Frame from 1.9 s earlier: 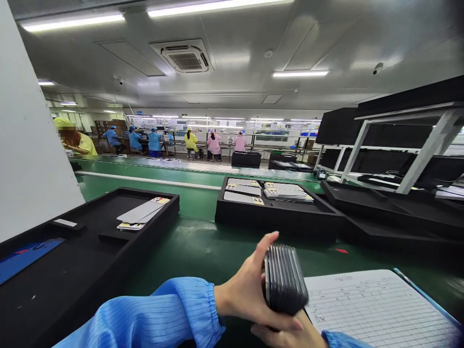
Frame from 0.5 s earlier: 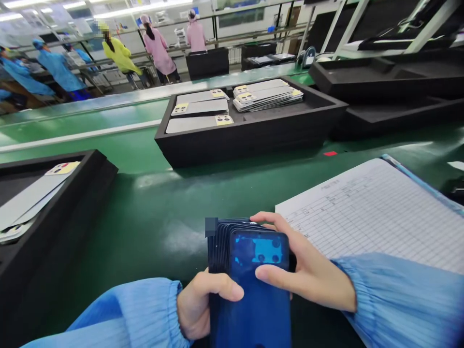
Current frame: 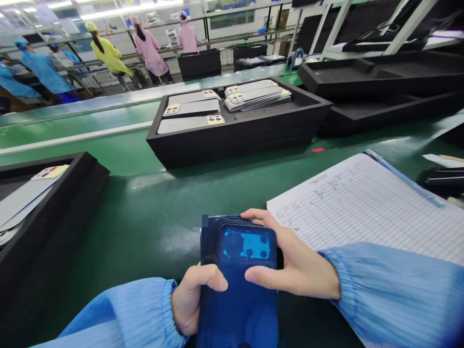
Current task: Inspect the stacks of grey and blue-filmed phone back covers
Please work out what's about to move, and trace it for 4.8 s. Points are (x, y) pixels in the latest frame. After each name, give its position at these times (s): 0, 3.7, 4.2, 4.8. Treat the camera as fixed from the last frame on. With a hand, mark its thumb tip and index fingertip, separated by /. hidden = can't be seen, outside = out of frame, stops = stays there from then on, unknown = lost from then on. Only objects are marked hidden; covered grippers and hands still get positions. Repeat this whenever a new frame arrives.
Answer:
stack of blue-filmed phone back covers: (241, 288) (224, 275) stops
left hand: (224, 287)/(250, 266) (218, 238)/(245, 232) stops

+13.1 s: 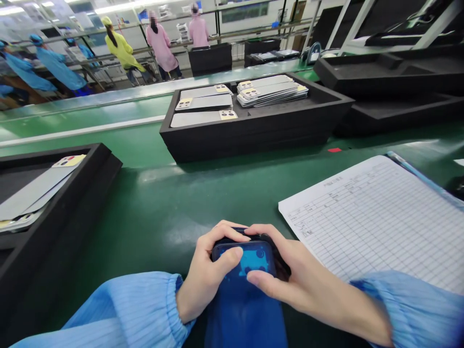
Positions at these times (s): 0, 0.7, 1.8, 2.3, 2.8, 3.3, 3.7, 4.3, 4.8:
black tweezers: (279, 257) (273, 252) (265, 213) (268, 213) (264, 207) (264, 211) (262, 203) (263, 212) (268, 222)
left hand: (244, 249)/(250, 247) (238, 245)/(240, 248) (239, 248)/(236, 252) (239, 247)/(236, 252) (238, 246)/(238, 251) (239, 246)/(237, 251) (248, 260)/(241, 246) (267, 298)/(251, 250) (266, 289)/(252, 246)
right hand: (253, 276)/(244, 237) (254, 283)/(243, 236) (251, 235)/(245, 223) (252, 236)/(244, 224) (252, 226)/(244, 224) (249, 228)/(243, 224) (251, 216)/(248, 220) (248, 226)/(253, 233) (248, 244)/(256, 251)

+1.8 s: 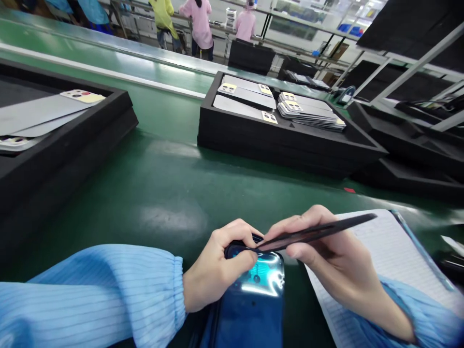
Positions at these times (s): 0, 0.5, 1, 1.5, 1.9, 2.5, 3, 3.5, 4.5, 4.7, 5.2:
stack of blue-filmed phone back covers: (250, 306) (251, 304) (251, 303) (251, 306) (253, 306) (264, 317) (259, 315) (257, 313) (278, 317) (268, 314) (266, 313)
black tweezers: (315, 232) (320, 233) (314, 225) (314, 230) (314, 221) (305, 229) (312, 242) (324, 335) (325, 333) (325, 332) (460, 315)
left hand: (257, 255)/(256, 259) (258, 254)/(257, 259) (257, 253)/(257, 259) (258, 253)/(257, 258) (263, 270)/(262, 254) (280, 315)/(270, 261) (277, 305)/(272, 257) (285, 313)/(269, 254) (285, 337)/(278, 252) (292, 327)/(275, 249) (280, 294)/(271, 252)
right hand: (286, 248)/(287, 235) (286, 250)/(289, 236) (291, 239)/(283, 235) (287, 241)/(282, 235) (294, 230)/(290, 233) (285, 238)/(286, 246) (284, 257)/(291, 267) (291, 310)/(296, 323) unknown

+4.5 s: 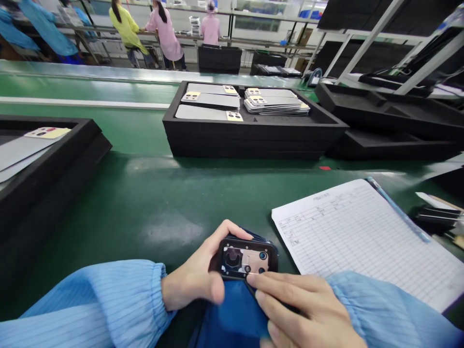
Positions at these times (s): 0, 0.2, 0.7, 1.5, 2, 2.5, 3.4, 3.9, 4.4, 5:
black tweezers: (288, 309) (289, 308) (378, 265) (334, 235) (331, 246) (337, 255) (335, 277) (323, 255) (315, 236) (325, 258)
left hand: (234, 319)/(248, 244) (257, 310)/(246, 241) (255, 282)/(245, 245) (255, 273)/(247, 245) (253, 272)/(248, 245) (253, 274)/(248, 246) (253, 272)/(247, 246) stops

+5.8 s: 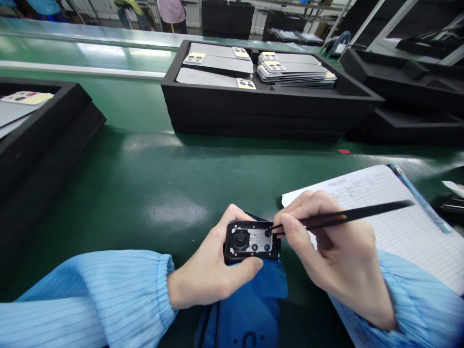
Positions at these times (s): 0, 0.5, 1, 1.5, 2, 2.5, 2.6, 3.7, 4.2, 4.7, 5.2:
black tweezers: (341, 217) (342, 215) (327, 207) (344, 200) (343, 204) (341, 207) (342, 208) (343, 209) (345, 208) (342, 206) (336, 206)
right hand: (283, 219)/(286, 227) (292, 223)/(294, 231) (297, 216)/(299, 230) (317, 213)/(313, 211) (302, 232)/(305, 221) (294, 228)/(300, 222) (293, 229)/(300, 222) (321, 226)/(316, 232) (302, 212)/(310, 224) (302, 206)/(312, 223) (297, 208)/(308, 221)

